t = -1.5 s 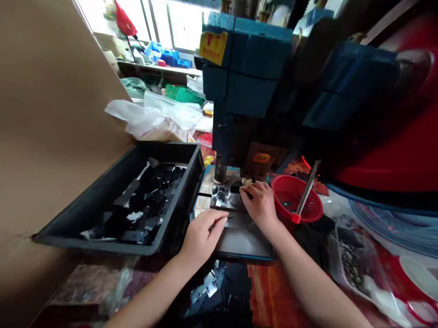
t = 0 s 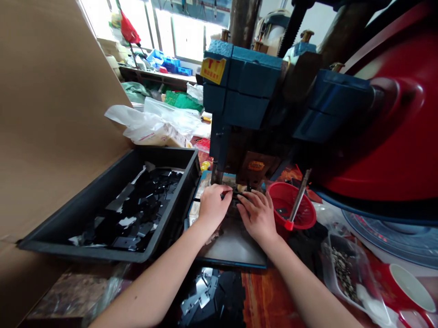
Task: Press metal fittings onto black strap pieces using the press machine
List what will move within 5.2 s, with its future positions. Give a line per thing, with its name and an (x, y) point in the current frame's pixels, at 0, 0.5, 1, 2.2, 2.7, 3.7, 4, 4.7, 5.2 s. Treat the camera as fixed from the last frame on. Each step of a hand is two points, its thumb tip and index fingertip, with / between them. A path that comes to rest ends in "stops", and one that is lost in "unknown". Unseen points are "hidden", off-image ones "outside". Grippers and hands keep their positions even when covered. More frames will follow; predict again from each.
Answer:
black strap piece: (234, 192) (234, 193) (235, 192) (236, 195) (237, 196) (246, 196) (281, 204) hidden hidden
left hand: (230, 191)/(232, 191) (230, 191)/(232, 191) (229, 191)/(232, 189) (227, 190)/(230, 187) (214, 218)/(218, 214) (196, 294)/(205, 278) (193, 303)/(204, 277) (185, 310)/(198, 280) (167, 289)/(175, 272)
right hand: (240, 205)/(238, 196) (241, 205)/(239, 197) (238, 206)/(237, 197) (249, 204)/(246, 197) (289, 230)/(273, 231) (246, 195)/(247, 198) (285, 208)/(287, 209) (240, 208)/(237, 211) (240, 194)/(240, 195)

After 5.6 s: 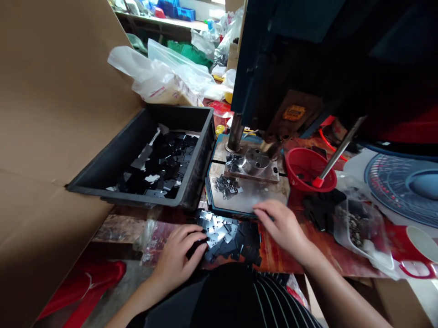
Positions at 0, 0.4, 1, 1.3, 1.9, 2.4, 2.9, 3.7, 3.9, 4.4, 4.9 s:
black strap piece: hidden hidden (234, 228) (246, 219) (248, 208) (255, 189) (257, 153) stops
left hand: (201, 244)/(205, 238) (206, 245)/(218, 232) (223, 231)/(228, 227) (232, 214)/(235, 220) (237, 208)/(240, 200) (248, 193)/(246, 184) (252, 152)/(252, 151) (229, 177)/(231, 176) (228, 185)/(229, 184) (238, 194)/(241, 185) (241, 192)/(244, 186)
right hand: (258, 211)/(251, 210) (258, 237)/(253, 237) (269, 234)/(262, 233) (258, 218)/(246, 212) (259, 213)/(252, 208) (260, 196)/(256, 187) (263, 155)/(260, 153) (261, 201)/(257, 195) (261, 211)/(256, 204) (262, 217)/(255, 214) (265, 158)/(262, 160)

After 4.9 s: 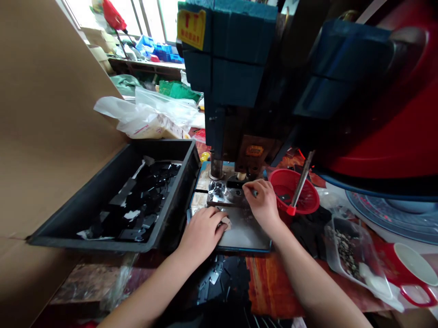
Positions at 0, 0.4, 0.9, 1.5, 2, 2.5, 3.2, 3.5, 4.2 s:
black strap piece: (236, 184) (236, 184) (238, 185) (237, 182) (236, 184) (238, 185) (238, 185) (238, 184) (286, 200)
left hand: (225, 224)/(228, 217) (221, 222)/(226, 214) (231, 185)/(232, 184) (231, 180)/(230, 180) (226, 179)/(227, 175) (228, 193)/(231, 179) (209, 210)/(213, 197) (199, 242)/(206, 234) (209, 275)/(217, 265)
right hand: (246, 187)/(244, 189) (238, 189)/(237, 186) (249, 190)/(246, 185) (250, 192)/(239, 185) (258, 193)/(252, 187) (294, 211)/(272, 208) (296, 210)/(271, 208) (250, 187)/(251, 185) (288, 208)/(286, 205)

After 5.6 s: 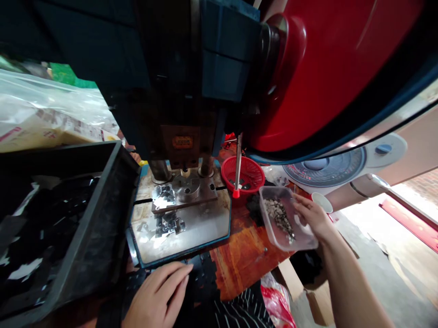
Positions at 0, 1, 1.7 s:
clear plastic tub of metal fittings: (286, 219) (200, 246) (195, 229)
left hand: (184, 281)/(191, 266) (172, 260)/(163, 225) (175, 252)/(158, 217)

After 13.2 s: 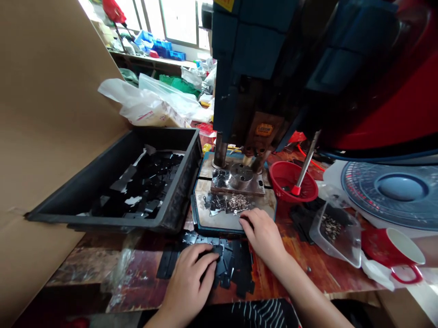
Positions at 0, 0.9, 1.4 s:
right hand: (242, 220)/(240, 218) (242, 169)/(242, 171) (246, 170)/(243, 170)

